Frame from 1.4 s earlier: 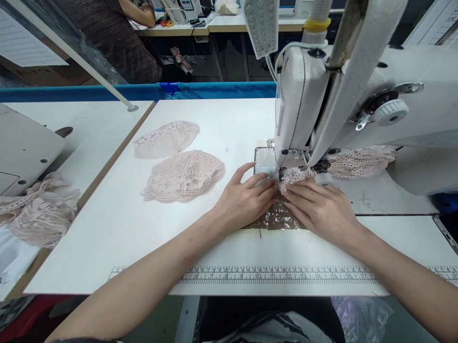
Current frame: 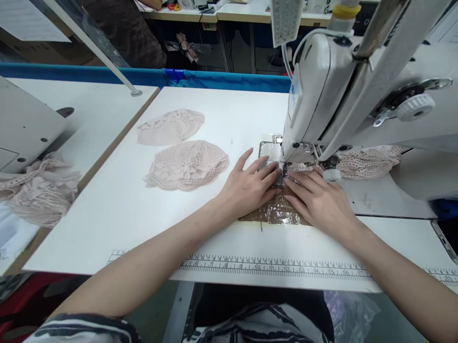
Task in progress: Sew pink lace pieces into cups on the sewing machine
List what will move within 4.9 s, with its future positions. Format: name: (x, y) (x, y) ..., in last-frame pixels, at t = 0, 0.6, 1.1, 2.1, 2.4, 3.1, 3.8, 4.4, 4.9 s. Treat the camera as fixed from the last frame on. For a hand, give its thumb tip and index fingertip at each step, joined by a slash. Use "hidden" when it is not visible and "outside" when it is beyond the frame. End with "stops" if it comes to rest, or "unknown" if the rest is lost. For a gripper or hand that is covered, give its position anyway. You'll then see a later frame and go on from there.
pink lace cup piece: (297, 172) (294, 173) (297, 174) (160, 329) (93, 208) (139, 178) (150, 181) (180, 172) (199, 175)
left hand: (279, 188)/(282, 173) (280, 189)/(282, 171) (277, 190)/(286, 175) (199, 246)/(203, 250) (125, 152)/(133, 168) (136, 168)/(153, 177) (146, 187)/(157, 181) (177, 159)/(189, 148) (182, 161)/(193, 151)
right hand: (290, 195)/(287, 181) (295, 188)/(296, 172) (300, 189)/(293, 184) (254, 248)/(247, 244) (192, 169)/(200, 174) (204, 179)/(197, 175) (206, 193)/(195, 185) (204, 185)/(222, 156) (279, 216)/(269, 203)

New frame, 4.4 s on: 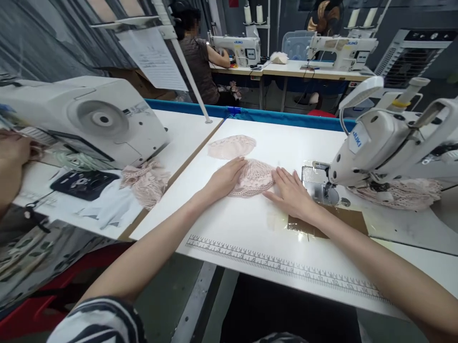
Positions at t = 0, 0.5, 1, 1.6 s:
pink lace cup piece: (253, 177) (276, 180) stops
pink lace cup piece: hidden hidden (386, 187) (346, 266)
left hand: (243, 168)/(247, 162) (247, 170)/(251, 164) (287, 181)/(297, 174) (339, 228)/(332, 225)
right hand: (263, 191)/(273, 171) (330, 223)/(317, 212) (397, 183)/(396, 188) (344, 248)/(337, 241)

